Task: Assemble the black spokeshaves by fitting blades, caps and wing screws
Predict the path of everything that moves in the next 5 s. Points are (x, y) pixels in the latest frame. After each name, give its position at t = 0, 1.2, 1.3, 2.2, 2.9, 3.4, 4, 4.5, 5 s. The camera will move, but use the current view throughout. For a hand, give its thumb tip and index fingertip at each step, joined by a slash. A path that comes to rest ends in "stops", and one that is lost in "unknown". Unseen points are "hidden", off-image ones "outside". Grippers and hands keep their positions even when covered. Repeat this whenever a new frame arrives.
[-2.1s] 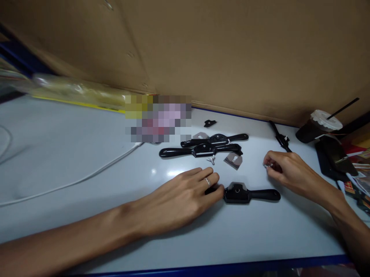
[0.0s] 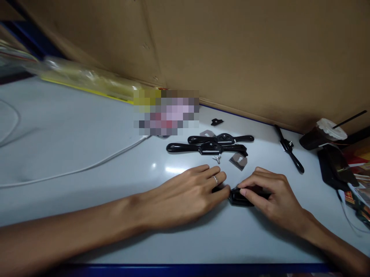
right hand: (243, 188)/(239, 195) (250, 182)/(260, 200) (251, 183)/(249, 193) (259, 195)/(249, 204) (258, 194)/(249, 203) (252, 191)/(246, 190) (258, 188)/(243, 184) (254, 193)/(251, 201) (254, 193)/(242, 189)

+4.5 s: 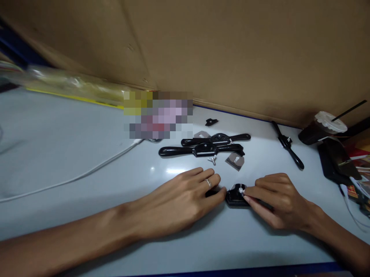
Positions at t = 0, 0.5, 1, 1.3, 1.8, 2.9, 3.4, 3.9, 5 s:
silver wing screw: (241, 191) (239, 192) (239, 190) (241, 191) (238, 189) (238, 192) (240, 192) (233, 195) (233, 195)
left hand: (216, 195)/(222, 194) (217, 195)/(223, 194) (217, 195)/(222, 194) (217, 195)/(222, 193) (217, 196)/(223, 194) (216, 195)/(222, 194) (216, 194)/(219, 196) (223, 205)/(229, 186) (227, 212)/(223, 195)
right hand: (251, 194)/(248, 202) (250, 194)/(238, 190) (249, 195)/(239, 193) (249, 196)/(245, 199) (249, 197)/(241, 196) (247, 196)/(238, 191) (243, 192)/(250, 197) (250, 200)/(239, 192) (254, 201)/(242, 200)

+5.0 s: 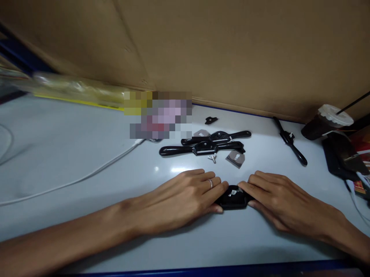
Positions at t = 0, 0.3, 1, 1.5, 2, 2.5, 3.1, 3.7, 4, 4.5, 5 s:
left hand: (227, 209)/(224, 193) (225, 204)/(214, 199) (223, 205)/(216, 202) (224, 205)/(218, 195) (224, 206)/(222, 192) (224, 205)/(220, 195) (224, 205)/(220, 195) (223, 206)/(220, 195) (225, 208)/(216, 200) (227, 210)/(215, 201) (229, 212)/(218, 204)
right hand: (255, 199)/(243, 197) (255, 198)/(248, 199) (269, 201)/(253, 208) (256, 200)/(238, 189) (257, 198)/(241, 194) (256, 197)/(242, 197) (257, 197)/(241, 196) (255, 199)/(240, 193) (243, 193)/(240, 192) (231, 196)/(242, 201) (231, 196)/(243, 204)

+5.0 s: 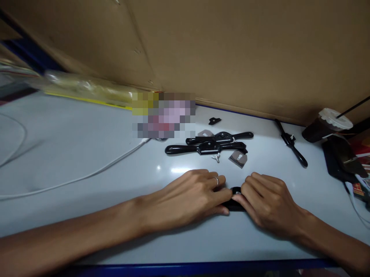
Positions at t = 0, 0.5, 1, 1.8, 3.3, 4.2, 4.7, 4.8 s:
black spokeshave: (236, 201) (237, 200) (237, 201) (237, 199) (279, 148) stops
silver wing screw: (238, 193) (237, 193) (237, 193) (234, 189) (283, 146) stops
black spokeshave: (209, 148) (209, 148) (209, 148) (209, 148) (221, 159) (221, 163) (230, 188) (232, 189)
slotted steel blade: (238, 158) (238, 158) (238, 158) (238, 158) hidden (263, 147) (263, 144) (260, 146)
left hand: (233, 209)/(221, 202) (232, 206)/(219, 203) (232, 206)/(218, 203) (235, 209)/(219, 201) (212, 164)/(222, 155) (212, 170)/(218, 166) (218, 190)/(231, 182) (220, 192)/(234, 182)
right hand: (234, 194)/(246, 202) (237, 192)/(244, 203) (240, 190)/(244, 205) (245, 188)/(239, 194) (238, 192)/(230, 171) (258, 172)/(252, 154) (267, 166)/(253, 150) (262, 169)/(250, 151)

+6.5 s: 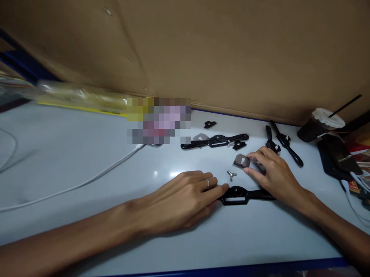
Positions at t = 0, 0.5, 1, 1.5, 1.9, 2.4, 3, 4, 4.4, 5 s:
black spokeshave: (235, 196) (239, 210) (239, 205) stops
slotted steel blade: (242, 162) (246, 171) (247, 169) (241, 194) (239, 200) stops
small black cap: (239, 145) (239, 145) (239, 145) (239, 145) (239, 145) (239, 145) (240, 145) (261, 194) (239, 197) (239, 203)
left hand: (214, 196)/(228, 191) (214, 198)/(235, 194) (220, 202)/(227, 195) (221, 201)/(223, 198) (219, 201)/(222, 199) (218, 200)/(212, 206) stops
right hand: (246, 168)/(247, 161) (252, 178)/(253, 169) (250, 169)/(251, 175) (243, 186)/(248, 196) (240, 191)/(244, 200) (239, 190)/(246, 201) (246, 168)/(234, 152) (259, 189)/(260, 189) (244, 190)/(248, 199) (245, 173)/(235, 171)

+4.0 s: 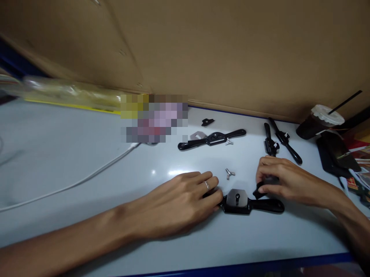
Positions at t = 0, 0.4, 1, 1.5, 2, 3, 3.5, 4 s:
small black cap: (260, 192) (237, 196) (237, 201) stops
silver wing screw: (230, 174) (230, 174) (230, 174) (246, 170) (239, 187) (237, 191) stops
left hand: (218, 201)/(210, 205) (218, 200)/(211, 204) (217, 200)/(210, 205) (214, 198)/(213, 203) stops
right hand: (258, 187)/(258, 187) (241, 189)/(246, 197) (244, 171)/(233, 169) (250, 169)/(246, 174) (244, 189)/(241, 192) (241, 193)/(233, 198) (242, 196)/(226, 198) (235, 194)/(233, 199)

